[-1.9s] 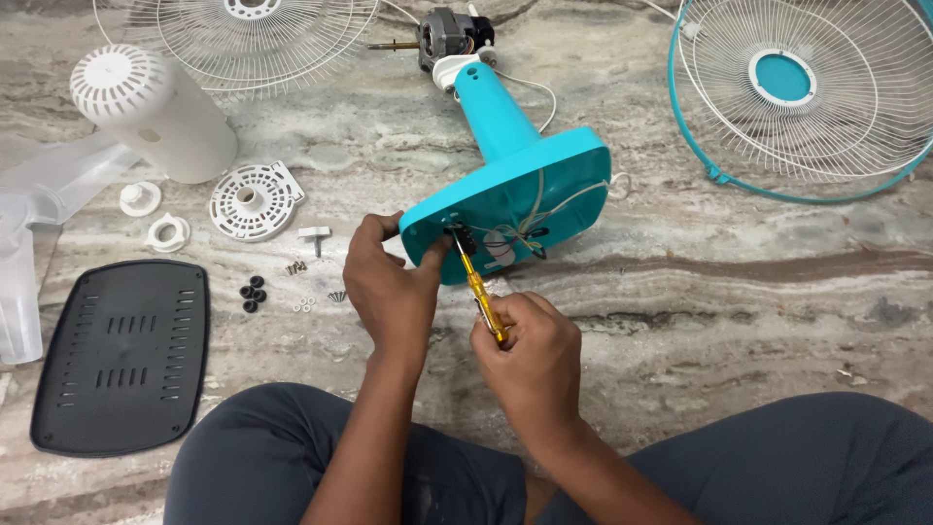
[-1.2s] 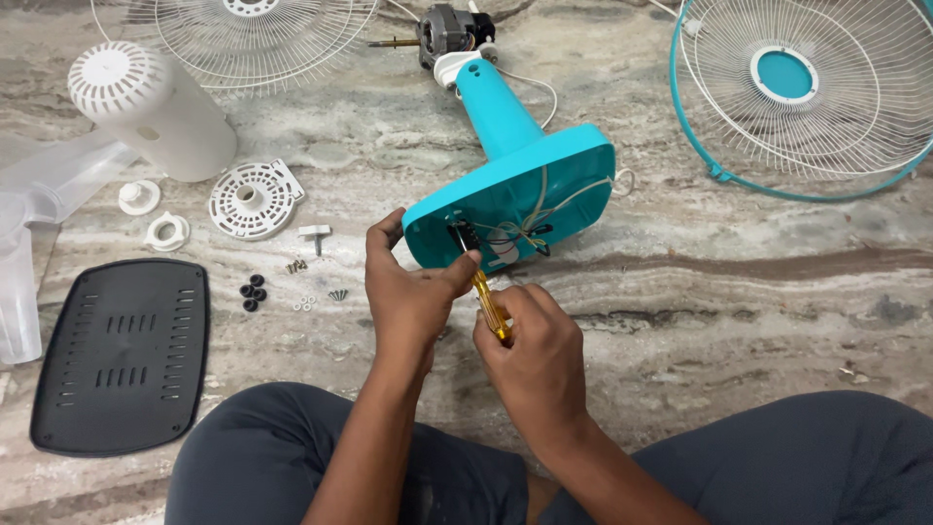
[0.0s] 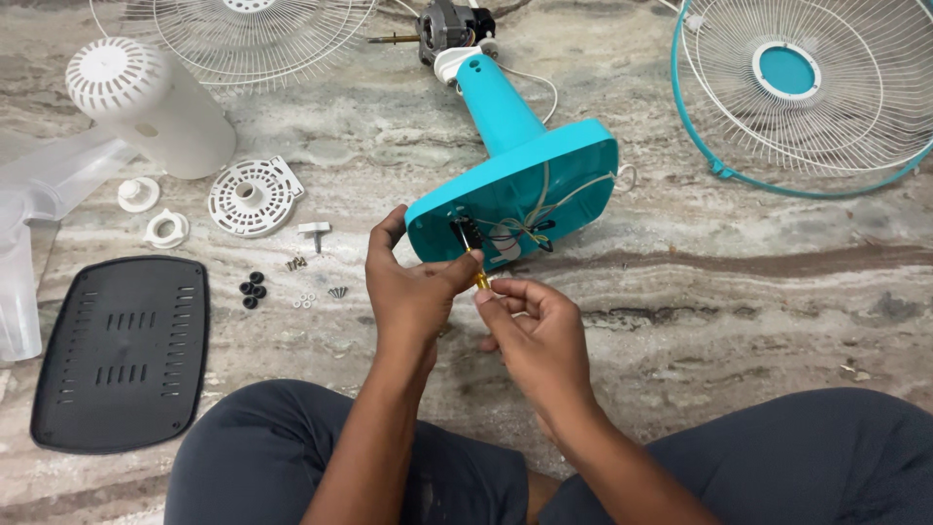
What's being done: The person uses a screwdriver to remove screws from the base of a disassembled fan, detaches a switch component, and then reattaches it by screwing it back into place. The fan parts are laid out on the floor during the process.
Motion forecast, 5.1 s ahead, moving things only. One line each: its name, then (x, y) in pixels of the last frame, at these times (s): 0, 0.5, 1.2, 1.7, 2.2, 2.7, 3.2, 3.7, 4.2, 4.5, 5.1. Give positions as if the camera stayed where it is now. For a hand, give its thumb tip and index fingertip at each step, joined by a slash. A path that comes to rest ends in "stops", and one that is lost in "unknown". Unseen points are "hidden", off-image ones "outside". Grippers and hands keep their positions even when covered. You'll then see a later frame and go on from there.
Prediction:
left hand: (476, 257)/(409, 215) (465, 257)/(405, 212) (470, 257)/(408, 216) (471, 250)/(407, 213) (470, 252)/(410, 208) (465, 245)/(412, 212) (465, 245)/(410, 212) (455, 250)/(410, 214) (465, 254)/(408, 216) stops
right hand: (482, 299)/(485, 291) (473, 300)/(478, 299) (460, 322)/(489, 298) (480, 306)/(481, 311) (462, 335)/(490, 288) (476, 309)/(477, 307) (472, 315)/(492, 292) (476, 298)/(477, 294) (462, 322)/(489, 288) (475, 314)/(489, 307) (475, 300)/(469, 311)

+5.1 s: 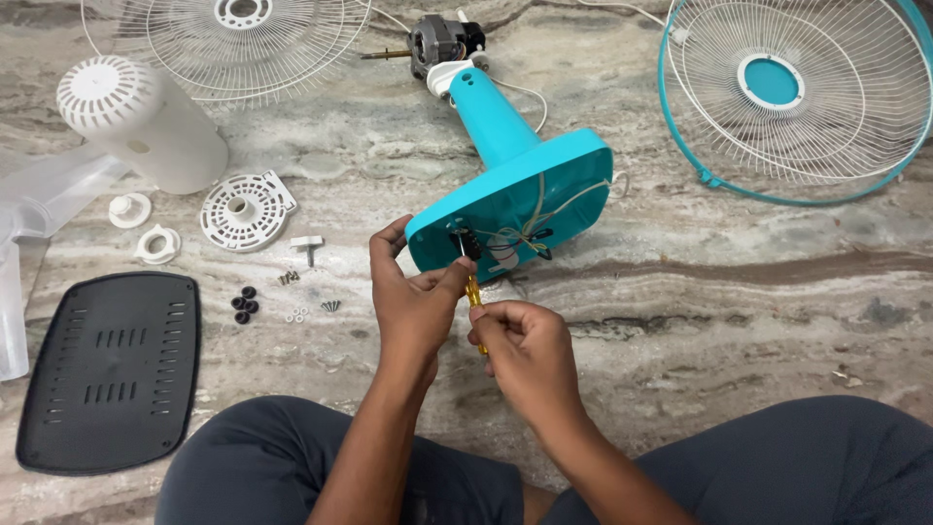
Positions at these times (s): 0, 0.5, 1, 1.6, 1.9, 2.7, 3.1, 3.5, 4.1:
right hand: (472, 311)/(467, 321) (479, 326)/(497, 315) (485, 313)/(493, 310) (485, 306)/(487, 299) (474, 327)/(499, 307) (496, 294)/(472, 318) (477, 324)/(498, 314) (478, 311)/(487, 316) (508, 293)/(482, 316)

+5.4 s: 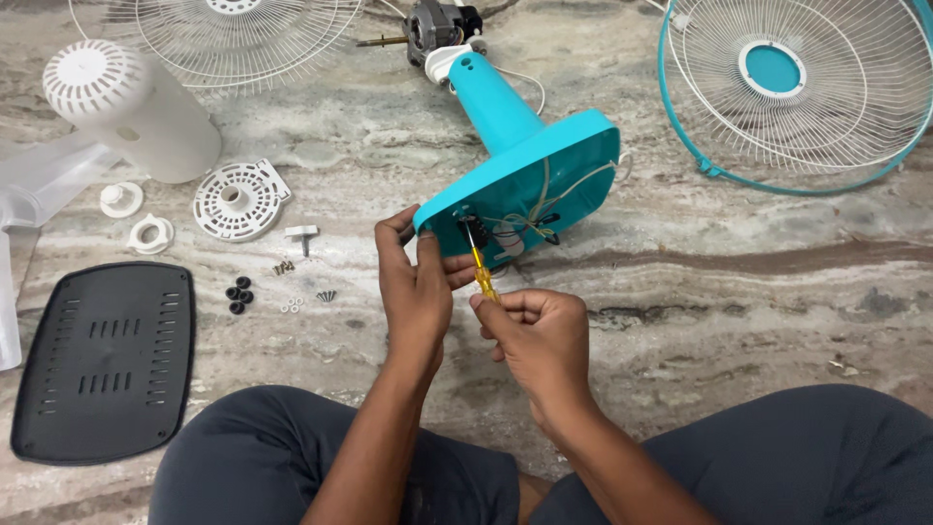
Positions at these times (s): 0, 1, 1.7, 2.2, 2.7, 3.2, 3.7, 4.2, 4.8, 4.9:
yellow-handled screwdriver: (484, 280) (490, 283) (490, 286) (491, 283) (490, 289) (493, 290) (494, 303) (490, 286) stops
left hand: (426, 230)/(422, 212) (482, 256)/(418, 214) (482, 255)/(417, 213) (486, 254)/(417, 212) (480, 252)/(415, 215) (480, 251)/(419, 211) (479, 254)/(417, 213) stops
right hand: (475, 301)/(479, 312) (493, 305)/(480, 307) (500, 287)/(476, 306) (496, 296)/(483, 299) (483, 302)/(485, 299) (480, 305)/(495, 297) (502, 296)/(477, 312) (484, 304)/(482, 309) (492, 301)/(471, 318) (489, 307)/(474, 318)

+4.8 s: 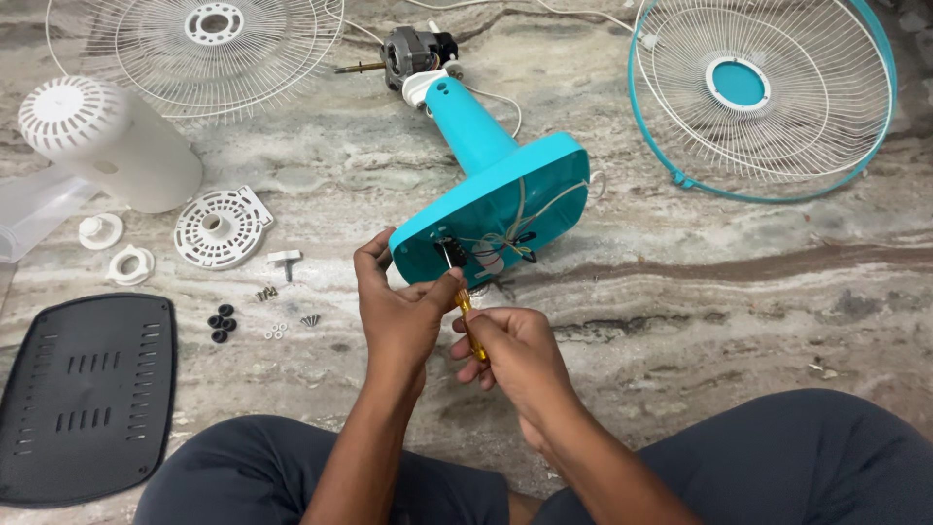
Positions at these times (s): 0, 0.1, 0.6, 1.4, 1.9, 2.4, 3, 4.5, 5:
yellow-handled screwdriver: (466, 309) (464, 304) (462, 322) (470, 321) (466, 302) (467, 302) (468, 300) (484, 245) (485, 245)
left hand: (456, 274)/(394, 234) (457, 272)/(394, 234) (451, 273)/(394, 236) (453, 275)/(396, 235) (460, 275)/(398, 232) (457, 277)/(396, 232) (453, 274)/(396, 230) (413, 257)/(402, 252) (411, 257)/(402, 252)
right hand: (472, 314)/(453, 332) (469, 320)/(456, 331) (474, 308)/(454, 329) (477, 301)/(449, 313) (461, 308)/(462, 317) (446, 317)/(460, 303) (469, 300)/(468, 293) (438, 234)/(444, 244) (436, 240)/(444, 239)

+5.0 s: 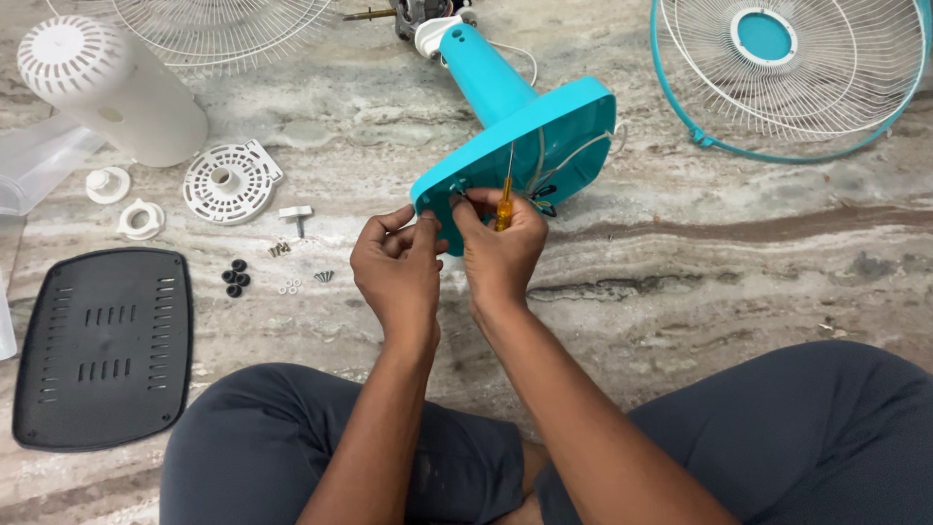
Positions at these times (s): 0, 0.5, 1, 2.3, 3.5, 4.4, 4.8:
yellow-handled screwdriver: (504, 204) (497, 204) (497, 193) (534, 242) (427, 320) (380, 211) (376, 214)
small metal screw: hidden hidden hidden (490, 255) hidden (366, 220) (363, 221)
left hand: (430, 215)/(420, 211) (428, 215)/(416, 213) (427, 214)/(415, 211) (482, 261)/(466, 255) (379, 232)/(365, 211) (356, 220)/(348, 210) (351, 217)/(344, 208)
right hand: (455, 198)/(463, 198) (461, 197)/(471, 197) (461, 194)/(470, 200) (508, 252)/(514, 246) (408, 322)/(412, 314) (371, 221)/(370, 220) (366, 223)/(368, 221)

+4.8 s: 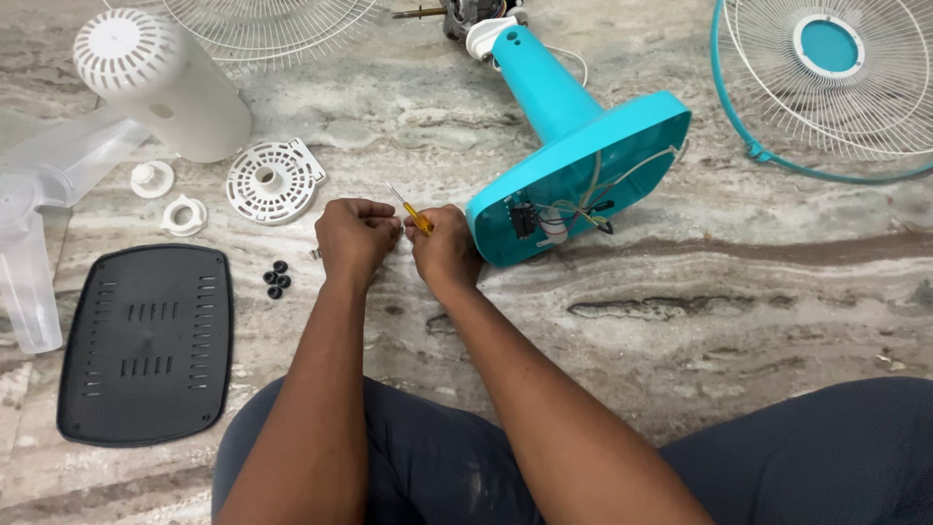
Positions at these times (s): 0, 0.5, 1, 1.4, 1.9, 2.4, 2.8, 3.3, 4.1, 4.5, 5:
yellow-handled screwdriver: (418, 219) (417, 222) (414, 225) (414, 225) (411, 243) (472, 321) (582, 285) (563, 284) (549, 285) stops
left hand: (396, 222)/(388, 213) (393, 224)/(388, 215) (393, 230)/(386, 218) (394, 231)/(389, 217) (379, 227)/(378, 213) (371, 234)/(364, 219) (511, 289)/(497, 296) (505, 257)/(512, 260) (497, 248)/(508, 228) stops
right hand: (408, 228)/(410, 226) (417, 234)/(411, 232) (408, 234)/(409, 232) (406, 232)/(410, 226) (400, 253)/(413, 244) (479, 341)/(474, 329) (583, 297)/(577, 304) (559, 289)/(552, 293) (546, 300)/(547, 301) stops

